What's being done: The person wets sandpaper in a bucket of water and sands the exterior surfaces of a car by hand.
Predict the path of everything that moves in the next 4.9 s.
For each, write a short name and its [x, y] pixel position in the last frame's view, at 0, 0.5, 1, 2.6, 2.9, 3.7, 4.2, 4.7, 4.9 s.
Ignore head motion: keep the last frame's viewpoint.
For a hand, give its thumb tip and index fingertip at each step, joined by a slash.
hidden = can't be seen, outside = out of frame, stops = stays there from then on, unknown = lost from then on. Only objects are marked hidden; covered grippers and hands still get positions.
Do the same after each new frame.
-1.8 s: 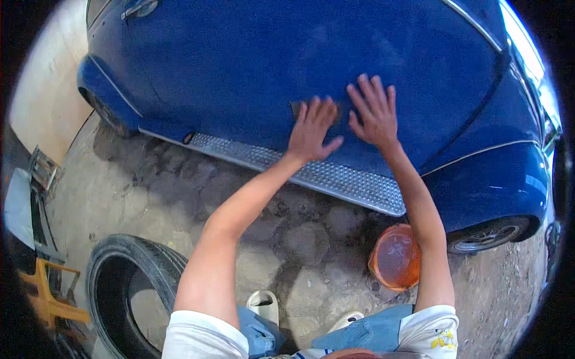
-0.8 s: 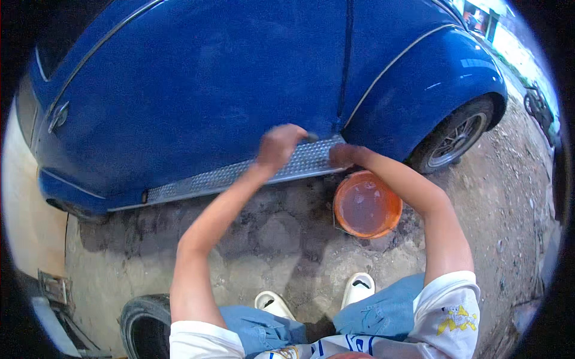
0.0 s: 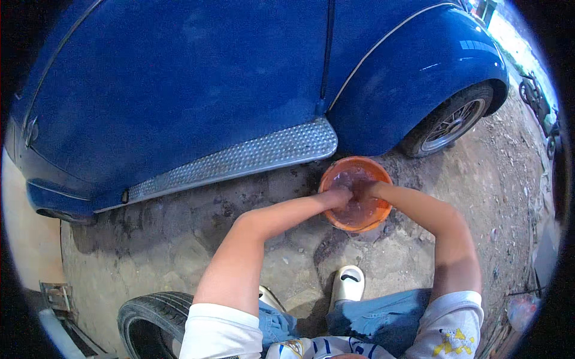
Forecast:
dark grey sandpaper sheet: hidden hidden [330, 178] [225, 31] [229, 13] outside [94, 48] [103, 60] [96, 77]
left hand: [345, 207]/[346, 202] [339, 206]/[345, 202] [326, 189]/[331, 179] [180, 59]/[175, 51] [175, 64]/[167, 49] [163, 69]/[138, 54] unknown
right hand: [361, 205]/[361, 198] [361, 202]/[360, 195] [340, 184]/[341, 179] [235, 17]/[240, 11] [219, 37]/[219, 4] outside [95, 79]/[78, 56] [113, 83]/[88, 68] [110, 96]/[86, 89]

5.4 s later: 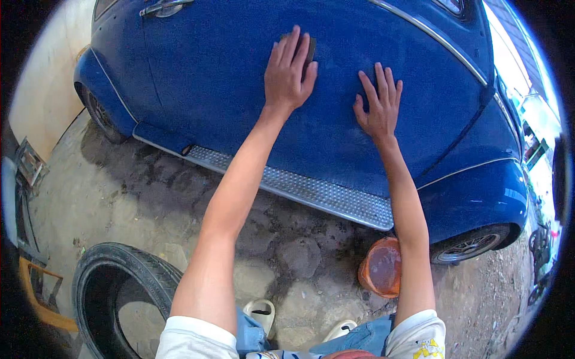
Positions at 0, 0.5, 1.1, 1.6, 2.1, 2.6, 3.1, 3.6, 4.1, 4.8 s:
dark grey sandpaper sheet: [297, 51] [298, 103] [282, 98] [274, 116] [264, 92] [218, 70] [267, 63] [254, 55] [311, 119] [286, 51]
left hand: [313, 63]/[305, 36] [309, 102]/[298, 73] [289, 98]/[279, 73] [285, 124]/[277, 101] [276, 107]/[250, 78] [243, 68]/[210, 65] [294, 82]/[264, 58] [290, 68]/[255, 54] [291, 119]/[284, 90] [225, 88]/[212, 79]
right hand: [360, 95]/[360, 70] [363, 109]/[361, 85] [362, 109]/[360, 85] [361, 108]/[360, 84] [361, 108]/[360, 84] [362, 107]/[361, 84] [362, 108]/[361, 86] [361, 109]/[360, 85] [336, 133]/[335, 107] [278, 90]/[275, 60]

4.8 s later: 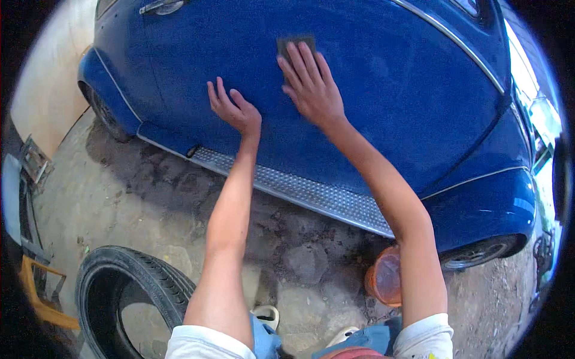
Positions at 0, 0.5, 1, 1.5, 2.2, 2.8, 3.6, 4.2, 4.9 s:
dark grey sandpaper sheet: [296, 50] [394, 72] [465, 106] [403, 208] hidden hidden [415, 109] [413, 123] [399, 149]
left hand: [231, 89]/[217, 79] [315, 87]/[298, 61] [348, 103]/[343, 75] [387, 203]/[396, 202] [363, 275]/[363, 272] [402, 276]/[407, 266] [377, 121]/[377, 114] [388, 132]/[389, 117] [368, 167]/[392, 150]
right hand: [287, 91]/[285, 59] [320, 10]/outside [434, 101]/[458, 92] [400, 211]/[398, 207] [367, 286]/[365, 283] [390, 277]/[387, 275] [433, 98]/[436, 92] [431, 112]/[433, 107] [412, 151]/[410, 140]

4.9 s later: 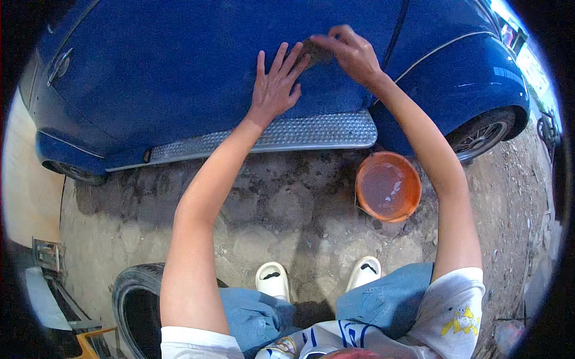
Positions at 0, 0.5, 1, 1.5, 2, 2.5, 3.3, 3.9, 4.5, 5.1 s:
dark grey sandpaper sheet: [314, 52] [309, 53] [278, 76] [307, 83] [332, 91] [353, 98] hidden hidden hidden [166, 90]
left hand: [297, 85]/[310, 57] [286, 93]/[302, 64] [251, 111]/[268, 86] [244, 78]/[243, 49] [245, 67]/[238, 41] [244, 67]/[238, 41] [249, 95]/[265, 73] [223, 106]/[230, 93] [270, 122]/[262, 93] [196, 92]/[165, 78]
right hand: [330, 47]/[320, 37] [329, 68]/[319, 42] [286, 79]/[266, 69] [313, 105]/[290, 107] [353, 104]/[332, 103] [344, 103]/[342, 83] [319, 119]/[296, 115] [307, 123]/[278, 117] [289, 86]/[260, 75] [288, 79]/[263, 70]

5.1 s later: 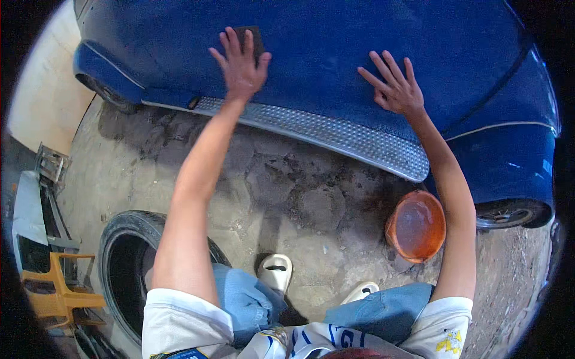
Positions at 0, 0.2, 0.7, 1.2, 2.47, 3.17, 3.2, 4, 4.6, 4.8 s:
dark grey sandpaper sheet: [246, 44] [298, 80] [236, 42] [206, 28] hidden hidden hidden hidden [212, 96] [239, 98]
left hand: [278, 58]/[251, 31] [321, 93]/[293, 63] [252, 36]/[220, 45] [228, 14]/[195, 32] [247, 54]/[210, 48] [293, 80]/[267, 56] [280, 77]/[252, 56] [223, 71]/[213, 88] [216, 79]/[218, 94] [237, 86]/[236, 94]
right hand: [375, 87]/[357, 68] [377, 86]/[358, 68] [377, 88]/[360, 69] [379, 87]/[361, 69] [351, 82]/[341, 61] [347, 79]/[337, 58] stops

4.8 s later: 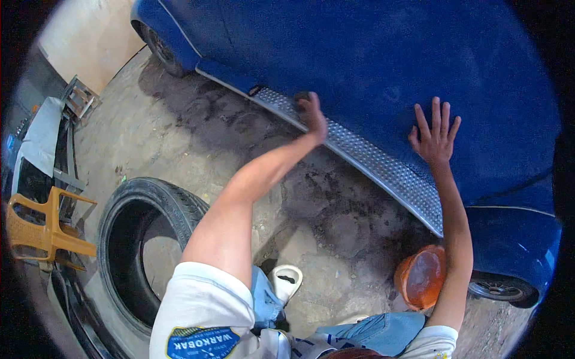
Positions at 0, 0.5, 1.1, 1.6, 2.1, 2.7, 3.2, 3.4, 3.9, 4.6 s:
dark grey sandpaper sheet: [301, 101] [291, 96] [312, 85] [295, 41] [351, 12] [387, 2] outside outside outside outside
left hand: [305, 89]/[298, 95] [297, 86]/[292, 92] [351, 109]/[318, 83] [346, 70]/[305, 44] [389, 72]/[371, 27] [431, 65]/[416, 11] [428, 16]/outside [417, 15]/outside outside outside

